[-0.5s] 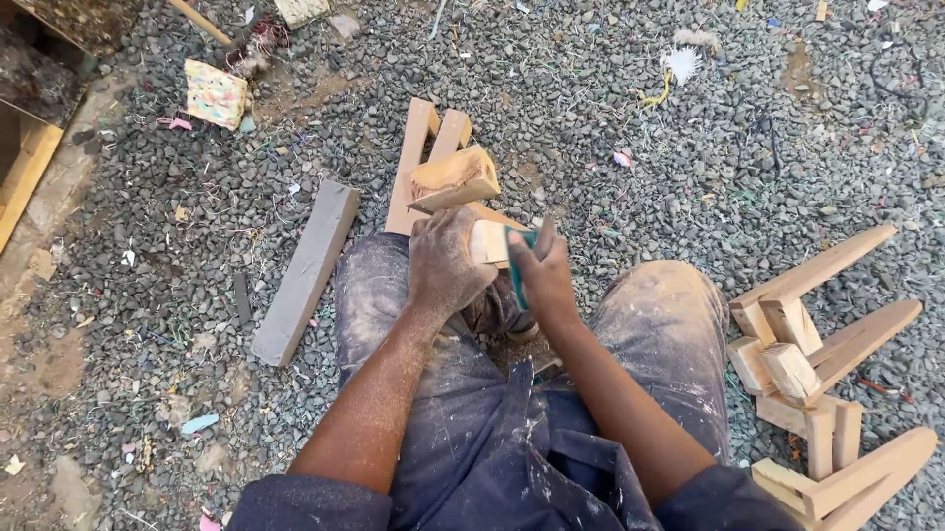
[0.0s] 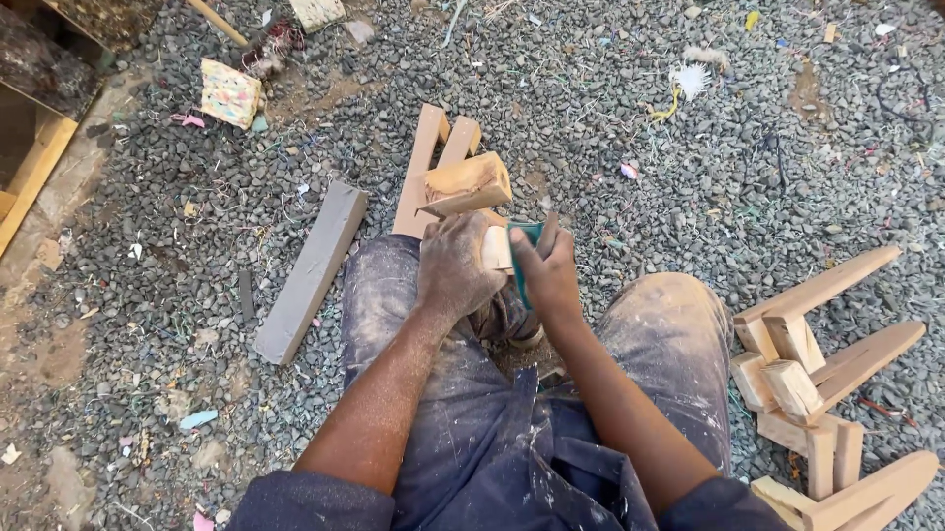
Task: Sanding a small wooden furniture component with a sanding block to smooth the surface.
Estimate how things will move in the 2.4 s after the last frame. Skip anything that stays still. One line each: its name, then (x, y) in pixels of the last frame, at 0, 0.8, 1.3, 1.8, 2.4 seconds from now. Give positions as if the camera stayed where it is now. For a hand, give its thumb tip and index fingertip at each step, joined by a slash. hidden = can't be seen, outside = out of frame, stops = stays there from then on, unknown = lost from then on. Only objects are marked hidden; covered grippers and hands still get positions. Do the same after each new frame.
left hand: (502, 265)/(491, 239) (498, 272)/(496, 236) (498, 270)/(492, 237) (497, 269)/(490, 240) (495, 275)/(496, 212)
right hand: (505, 230)/(535, 230) (512, 227)/(535, 225) (508, 231)/(538, 232) (514, 231)/(538, 232) (536, 256)/(520, 218)

